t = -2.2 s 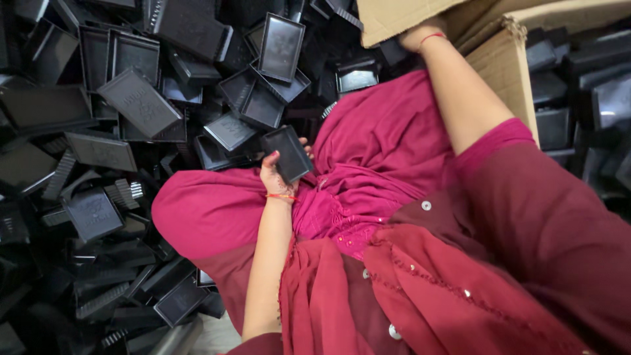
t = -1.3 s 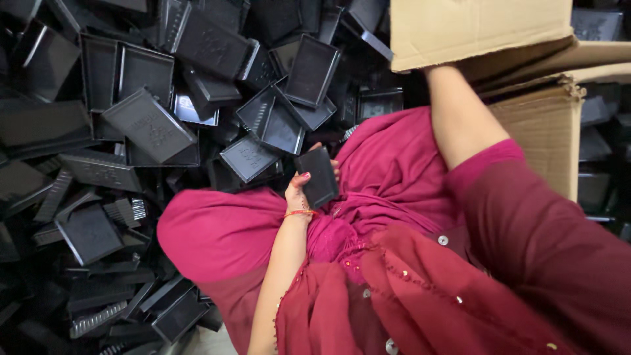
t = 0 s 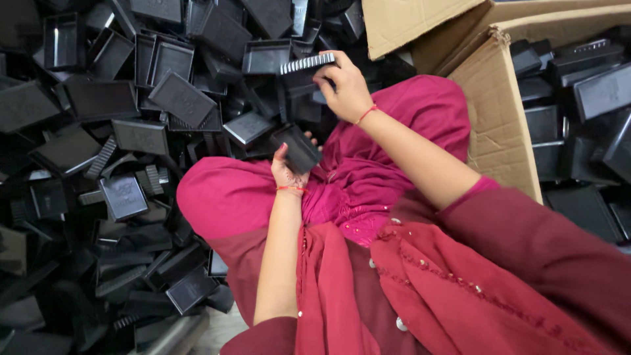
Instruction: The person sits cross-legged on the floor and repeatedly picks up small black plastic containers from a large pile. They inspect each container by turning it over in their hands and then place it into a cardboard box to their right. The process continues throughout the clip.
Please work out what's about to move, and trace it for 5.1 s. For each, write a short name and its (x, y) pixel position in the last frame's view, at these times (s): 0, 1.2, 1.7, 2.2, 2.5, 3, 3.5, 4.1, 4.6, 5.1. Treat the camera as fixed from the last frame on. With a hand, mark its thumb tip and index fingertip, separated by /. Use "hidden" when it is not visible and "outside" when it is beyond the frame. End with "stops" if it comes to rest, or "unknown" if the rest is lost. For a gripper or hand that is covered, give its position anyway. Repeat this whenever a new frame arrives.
black plastic container tray: (296, 149) (275, 167) (288, 160) (280, 142) (276, 146) (183, 265) (152, 302) (165, 326) outside outside
left hand: (281, 139)/(300, 124) (262, 165)/(257, 142) (273, 159)/(272, 138) (260, 128)/(257, 117) (247, 132)/(266, 123) (157, 325)/(142, 226) outside/(114, 259) outside/(122, 278) outside/(154, 350) outside
right hand: (316, 85)/(316, 77) (313, 167)/(291, 160) (285, 77)/(259, 69) (315, 86)/(300, 65) (336, 162)/(325, 146) (327, 154)/(316, 139) (293, 141)/(301, 124) (298, 169)/(317, 149) (308, 186)/(314, 180) (293, 196)/(305, 186)

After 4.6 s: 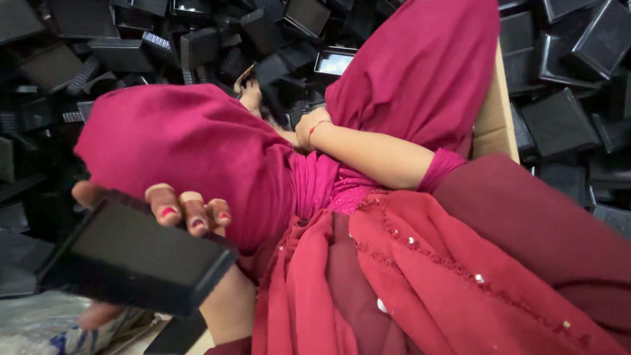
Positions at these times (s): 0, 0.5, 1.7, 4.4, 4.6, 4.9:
black plastic container tray: (138, 254) (126, 278) (142, 261) hidden hidden hidden
ribbed black plastic container half: hidden hidden hidden (272, 64) (272, 64) (275, 45)
left hand: (89, 328)/(99, 203) (69, 347)/(73, 227) (93, 285)/(103, 200) unknown
right hand: (297, 138)/(305, 135) (283, 149)/(298, 142) (321, 42)/(321, 38) (278, 98)/(270, 90) (285, 92)/(284, 87) (268, 75)/(268, 63)

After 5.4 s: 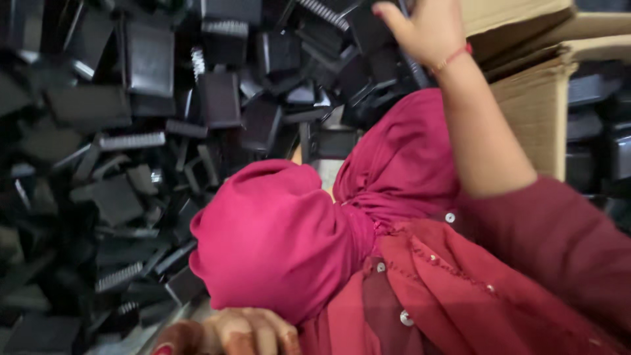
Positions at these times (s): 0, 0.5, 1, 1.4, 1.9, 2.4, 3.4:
black plastic container tray: hidden hidden (187, 190) outside outside outside hidden
black plastic container lid: (373, 28) (397, 56) (353, 46) outside outside outside hidden
left hand: (180, 347)/outside (196, 235)/(253, 249) (116, 215)/(153, 106) (248, 64)/outside outside outside outside
right hand: (392, 16)/outside (408, 42)/(410, 26) (355, 74)/(373, 40) (373, 11)/outside (398, 6)/outside (404, 21)/outside outside

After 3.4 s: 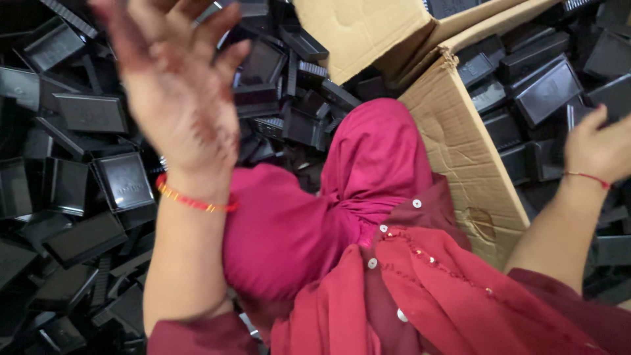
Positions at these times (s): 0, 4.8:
left hand: (175, 73)/(144, 10) (44, 136)/(59, 72)
right hand: (598, 113)/(624, 102) outside

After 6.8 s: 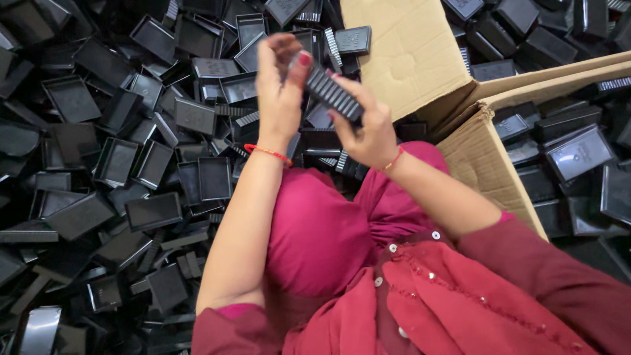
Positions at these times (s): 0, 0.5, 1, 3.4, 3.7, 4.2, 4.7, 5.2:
black plastic container tray: (330, 95) (444, 117) (629, 120) hidden hidden hidden hidden hidden
black plastic container lid: (336, 89) (450, 115) outside hidden hidden hidden hidden hidden
black plastic container tray: hidden hidden hidden (150, 136) (182, 129) (261, 110) (276, 117) (277, 119)
black plastic container lid: hidden hidden hidden hidden (234, 42) (281, 112) (292, 121) (286, 120)
left hand: (304, 52)/(291, 35) (265, 54)/(271, 66) (185, 79)/(190, 81) (112, 144)/(135, 115) (181, 134)/(147, 94) (281, 146)/(253, 74) (288, 146)/(269, 83) (285, 130)/(264, 81)
right hand: (329, 113)/(335, 76) (449, 134)/(449, 100) (602, 140)/(619, 118) unknown

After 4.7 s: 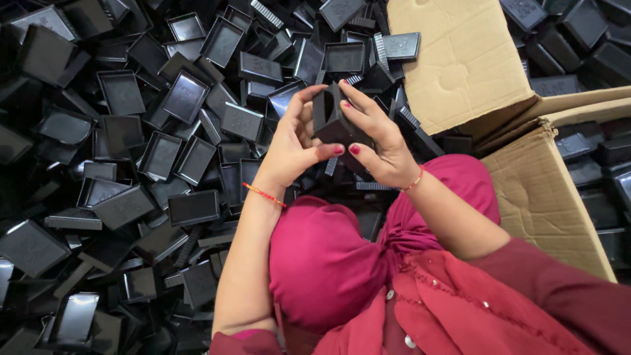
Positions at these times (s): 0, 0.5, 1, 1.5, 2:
black plastic container tray: (331, 123) (331, 125) (358, 141) hidden hidden
black plastic container lid: (347, 128) (339, 126) (363, 136) hidden hidden
left hand: (340, 153)/(325, 89) (337, 137)/(318, 86) (306, 84)/(326, 81) (252, 97)/(294, 94) (272, 95)/(287, 106)
right hand: (354, 146)/(342, 107) (333, 157)/(342, 108) (375, 159)/(382, 124) outside (346, 126)/(363, 124)

